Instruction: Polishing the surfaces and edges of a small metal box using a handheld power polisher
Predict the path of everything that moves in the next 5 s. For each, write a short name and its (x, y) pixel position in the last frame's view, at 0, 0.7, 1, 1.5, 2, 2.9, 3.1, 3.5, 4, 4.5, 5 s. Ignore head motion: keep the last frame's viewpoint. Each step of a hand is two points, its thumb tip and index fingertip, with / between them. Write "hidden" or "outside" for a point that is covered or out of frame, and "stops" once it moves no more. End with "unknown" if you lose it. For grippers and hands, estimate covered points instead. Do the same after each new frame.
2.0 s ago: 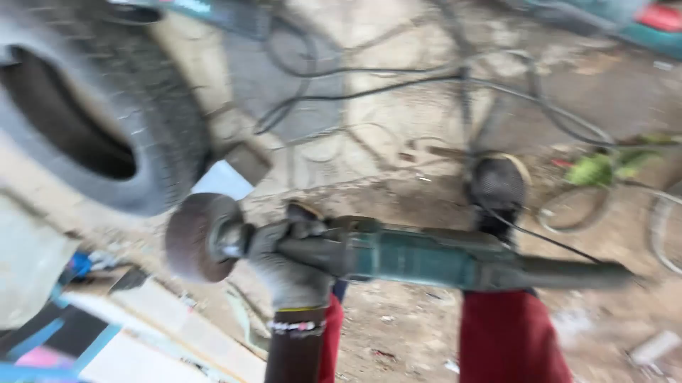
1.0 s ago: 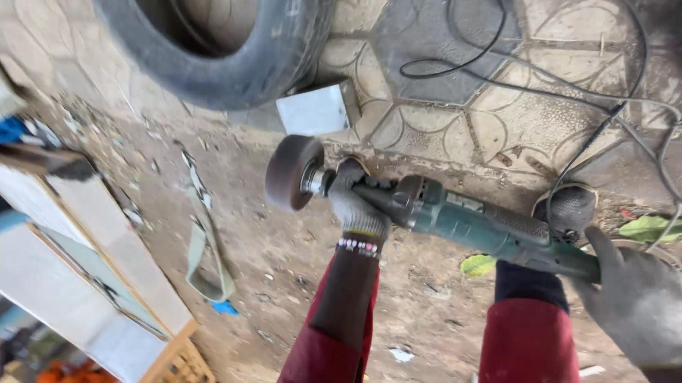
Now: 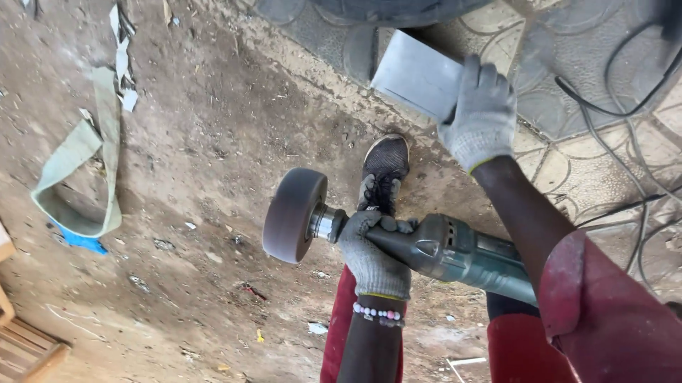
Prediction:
teal power polisher with flap wheel: (437, 250) (474, 251) (530, 244) (517, 185) (527, 162) (511, 181) (527, 155) (521, 166) (525, 158) (502, 187) (521, 158)
small metal box: (421, 74) (420, 58) stops
left hand: (379, 217)/(374, 224) (419, 215)/(412, 225) (488, 192)/(485, 208) (484, 148)/(478, 148) (500, 125)/(494, 127) (481, 144)/(479, 145) (505, 115)/(501, 114) (499, 129)/(492, 126) (512, 115)/(507, 113) (483, 149)/(481, 152) (509, 115)/(505, 116)
right hand: (443, 120)/(475, 60) (619, 333)/(637, 254) (670, 325)/outside (631, 261)/(638, 264) (644, 240)/(644, 232) (623, 249)/(620, 240) (635, 238)/(638, 234) (627, 244)/(627, 239) (617, 240)/(618, 235) (598, 256)/(597, 251) (608, 242)/(612, 241)

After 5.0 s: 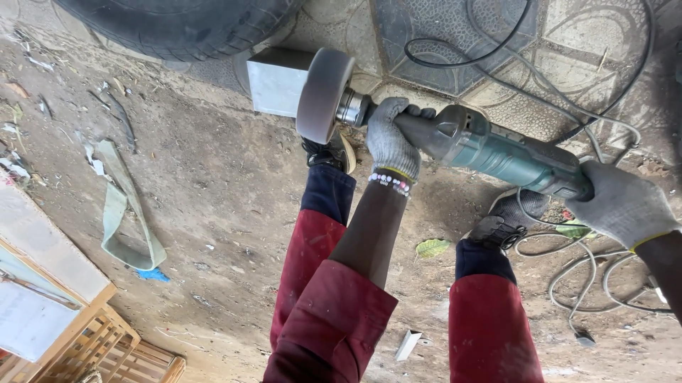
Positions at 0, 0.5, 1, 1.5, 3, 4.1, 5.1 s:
teal power polisher with flap wheel: (444, 136) (434, 171) (438, 142) (435, 157) (398, 216) (362, 199) (337, 161)
black car tire: (176, 26) (176, 26) (176, 26) (176, 26) (176, 26) outside hidden
left hand: (406, 103)/(401, 105) (399, 143)/(396, 146) (402, 110)/(397, 112) (399, 125)/(392, 127) (342, 194)/(320, 191) (291, 178)/(291, 179) (276, 138)/(268, 140)
right hand: (568, 198)/(579, 196) (560, 221)/(561, 216) (564, 203)/(571, 198) (559, 214)/(563, 207) (354, 136)/(368, 48) outside (492, 187)/(508, 155)

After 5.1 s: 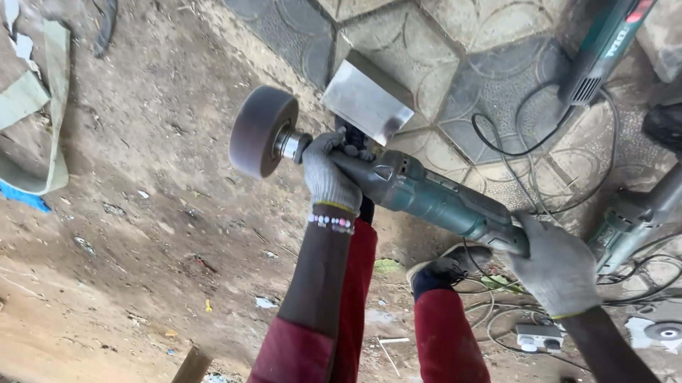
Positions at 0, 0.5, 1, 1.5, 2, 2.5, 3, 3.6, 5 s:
teal power polisher with flap wheel: (386, 179) (400, 160) (404, 141) (399, 150) (408, 142) (388, 168) (395, 163) (401, 137) (405, 138)
left hand: (343, 138)/(336, 136) (369, 114)/(365, 120) (387, 88)/(380, 92) (376, 104)/(374, 105) (395, 98)/(390, 97) (357, 126)/(351, 129) (359, 124)/(352, 124) (366, 92)/(362, 96) (371, 91)/(368, 100)
right hand: (496, 246)/(511, 225) (493, 237)/(504, 231) (492, 235)/(500, 233) (488, 242)/(493, 237) (487, 245)/(493, 246) (493, 244)/(498, 239) (507, 237)/(514, 231) (516, 223)/(524, 218) (512, 227)/(522, 222)

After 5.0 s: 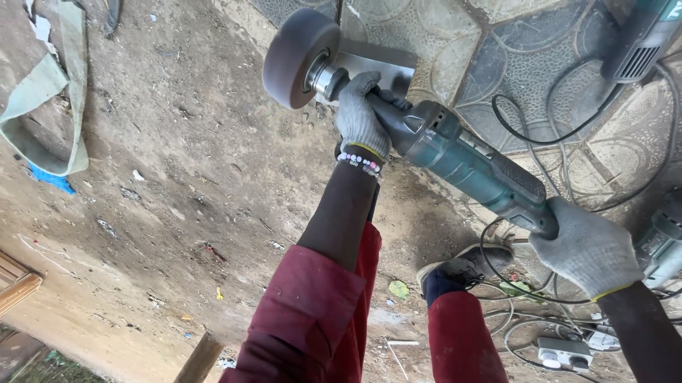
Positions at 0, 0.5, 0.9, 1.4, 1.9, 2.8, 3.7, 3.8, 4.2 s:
teal power polisher with flap wheel: (416, 131) (401, 151) (428, 125) (394, 241) (387, 215) (350, 195) (354, 191) (352, 181) (332, 200)
left hand: (379, 78)/(375, 87) (366, 104)/(359, 105) (402, 65)/(401, 70) (342, 192)/(339, 202) (315, 171)/(348, 184) (334, 152)/(328, 148) (377, 146)/(352, 138) (370, 135)/(357, 133) (347, 154)/(334, 153)
right hand: (534, 234)/(546, 229) (513, 246)/(521, 240) (525, 257)/(535, 255) (503, 206)/(508, 194) (459, 187)/(457, 196) (412, 295)/(427, 282) (386, 302)/(404, 291) (368, 298)/(385, 288) (382, 278)/(378, 260)

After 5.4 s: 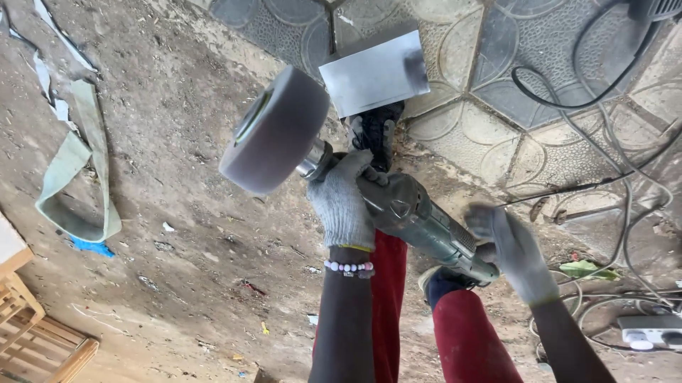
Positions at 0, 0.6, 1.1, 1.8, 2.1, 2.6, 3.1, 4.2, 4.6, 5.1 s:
teal power polisher with flap wheel: (373, 195) (364, 181) (333, 182) (341, 197) (341, 198) (335, 191) (369, 183) (367, 191) (395, 175) (394, 174)
small metal box: (375, 72) (375, 72) (373, 76) (361, 87) (375, 90) (365, 87) (355, 81) stops
left hand: (368, 155)/(363, 165) (366, 143)/(363, 151) (346, 148)/(344, 155) (349, 167)/(344, 176) (356, 166)/(353, 181) (343, 157)/(341, 173) (349, 140)/(345, 148) (369, 138)/(364, 145) (408, 132)/(392, 111) (405, 126)/(393, 117)
right hand: (489, 207)/(471, 208) (471, 113)/(453, 117) (433, 70)/(421, 69) (395, 116)/(399, 114) (383, 123)/(387, 118) (349, 130)/(355, 134) (448, 270)/(479, 240) (427, 303)/(435, 288) (432, 303)/(446, 299) (435, 299)/(448, 290)

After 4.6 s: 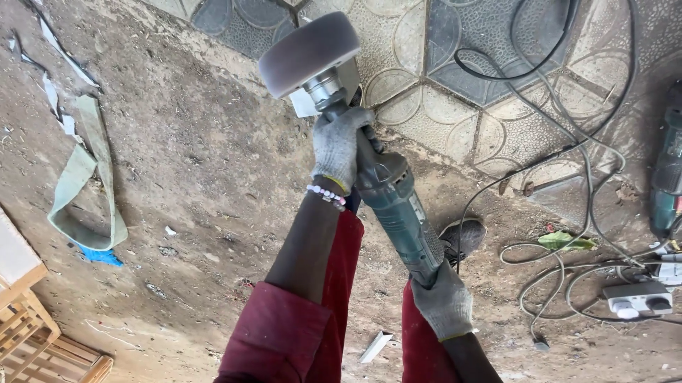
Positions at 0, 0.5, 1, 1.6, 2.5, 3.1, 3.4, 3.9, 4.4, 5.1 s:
teal power polisher with flap wheel: (368, 160) (365, 157) (332, 169) (381, 161) (419, 135) (416, 132) (420, 103) (413, 147) (423, 105) (404, 94)
left hand: (369, 115)/(355, 100) (365, 110)/(355, 104) (318, 119)/(311, 120) (378, 112)/(374, 109) (355, 117)/(355, 118) (355, 105)/(353, 111) (349, 71)/(347, 75) (353, 119)/(347, 121) (352, 73)/(350, 77) (334, 56)/(335, 59)
right hand: (414, 280)/(428, 277) (416, 275)/(428, 267) (406, 274)/(418, 270) (445, 275)/(459, 272) (606, 178)/(597, 152) (593, 182)/(580, 163) (598, 161)/(589, 123) (588, 198)/(575, 182) (603, 172)/(589, 122) (607, 171)/(618, 153)

